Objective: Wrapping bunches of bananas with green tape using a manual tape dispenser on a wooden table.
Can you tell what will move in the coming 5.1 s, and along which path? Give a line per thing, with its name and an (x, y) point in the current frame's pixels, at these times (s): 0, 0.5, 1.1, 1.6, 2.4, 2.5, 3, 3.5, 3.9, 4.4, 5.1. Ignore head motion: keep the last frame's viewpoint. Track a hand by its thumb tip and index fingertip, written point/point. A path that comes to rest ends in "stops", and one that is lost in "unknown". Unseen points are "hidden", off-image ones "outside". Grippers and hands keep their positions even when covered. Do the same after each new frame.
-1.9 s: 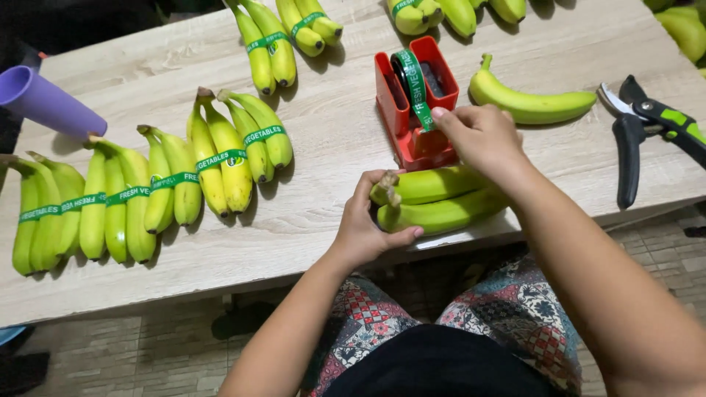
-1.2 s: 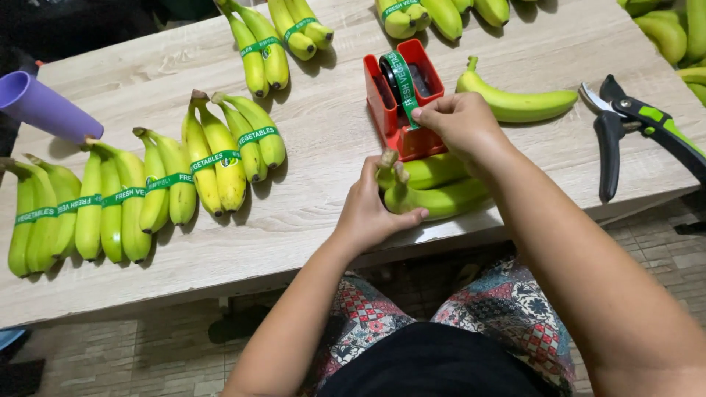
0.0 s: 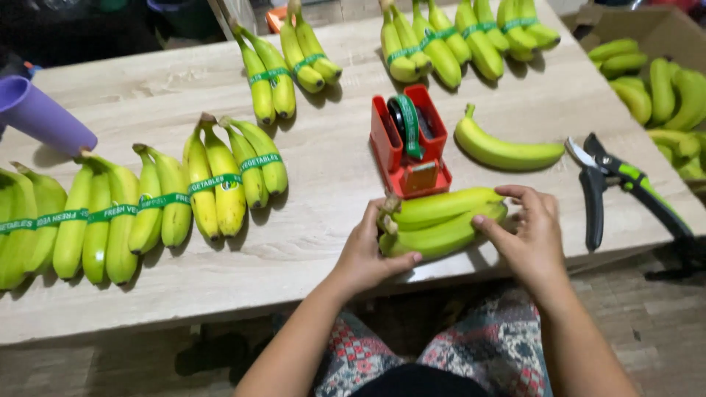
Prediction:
bunch of green bananas: (443, 223) (438, 224) (434, 227) (431, 227) (431, 229) (427, 226) (441, 223) (444, 222) (443, 224) (446, 225) (457, 209)
green printed tape strip: (414, 143) (408, 142) (403, 110) (399, 109) (407, 129) (409, 127) (425, 191) (452, 190) (456, 210) (463, 215) (472, 226)
left hand: (421, 262)/(397, 208) (417, 260)/(398, 208) (418, 262)/(398, 208) (415, 263)/(398, 208) (416, 260)/(393, 208) (420, 257)/(393, 207) (422, 254)/(397, 206) (424, 255)/(396, 212) (418, 247)/(394, 211) (421, 249)/(399, 219) (429, 219)/(407, 198)
right hand: (476, 221)/(502, 189) (415, 155)/(434, 142) (405, 170)/(426, 138) (420, 147)/(429, 136) (433, 131)/(439, 137) (438, 146)/(444, 150) (492, 253)/(494, 242) (531, 329)/(523, 266) (513, 292)/(505, 280) (517, 295)/(516, 286) (526, 320)/(528, 314)

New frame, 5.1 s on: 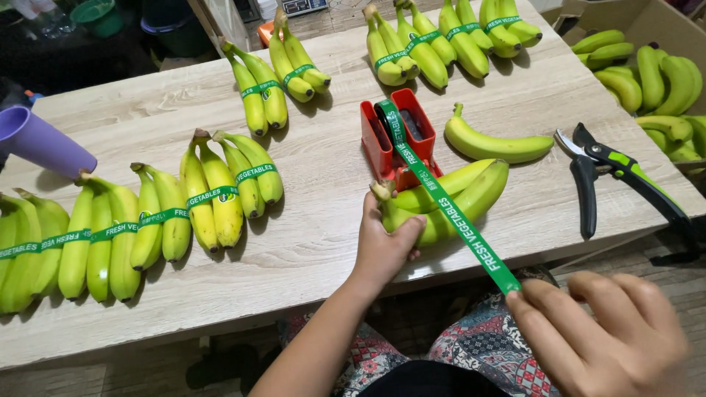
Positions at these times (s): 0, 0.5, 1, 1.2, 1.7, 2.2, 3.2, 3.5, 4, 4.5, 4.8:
bunch of green bananas: (448, 204) (450, 210) (456, 210) (450, 210) (447, 210) (445, 211) (447, 223) (466, 239) (461, 251) stops
green printed tape strip: (455, 218) (464, 236) (441, 207) (425, 205) (433, 209) (434, 211) (430, 216) (446, 223) (444, 233) stops
left hand: (421, 216)/(399, 197) (423, 223)/(400, 202) (422, 218)/(398, 199) (413, 213)/(395, 199) (412, 217)/(392, 201) (413, 227)/(395, 199) (422, 252)/(395, 219) (443, 283)/(416, 247) (443, 295)/(418, 261) (445, 289)/(420, 259) (443, 287)/(420, 260)
right hand: (515, 307)/(517, 302) (539, 353)/(537, 335) (464, 277)/(471, 285) (450, 244)/(456, 255) (456, 223)/(458, 241) (464, 200)/(463, 201) (413, 158)/(423, 188) (420, 163)/(430, 197) (422, 185)/(423, 189) (416, 185)/(419, 189) (420, 180)/(418, 184)

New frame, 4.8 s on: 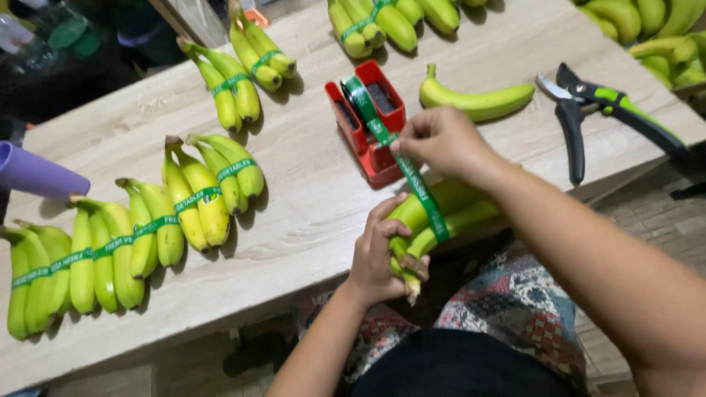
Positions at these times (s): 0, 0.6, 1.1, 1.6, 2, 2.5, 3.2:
bunch of green bananas: (441, 214) (447, 222) (451, 228) (463, 245) (476, 262) (490, 304) (364, 168)
green printed tape strip: (425, 198) (435, 196) (443, 212) (456, 239) (474, 256) (486, 299) (358, 146)
left hand: (431, 256)/(404, 233) (440, 286)/(418, 247) (431, 284)/(430, 258) (428, 279)/(431, 287) (444, 285)/(454, 291) (437, 353)/(439, 356) (320, 148)/(303, 126)
right hand: (399, 152)/(398, 156) (420, 153)/(420, 159) (425, 185)/(426, 189) (430, 226)/(445, 232) (457, 239)/(445, 208) (478, 220)/(456, 216) (477, 186)/(468, 113)

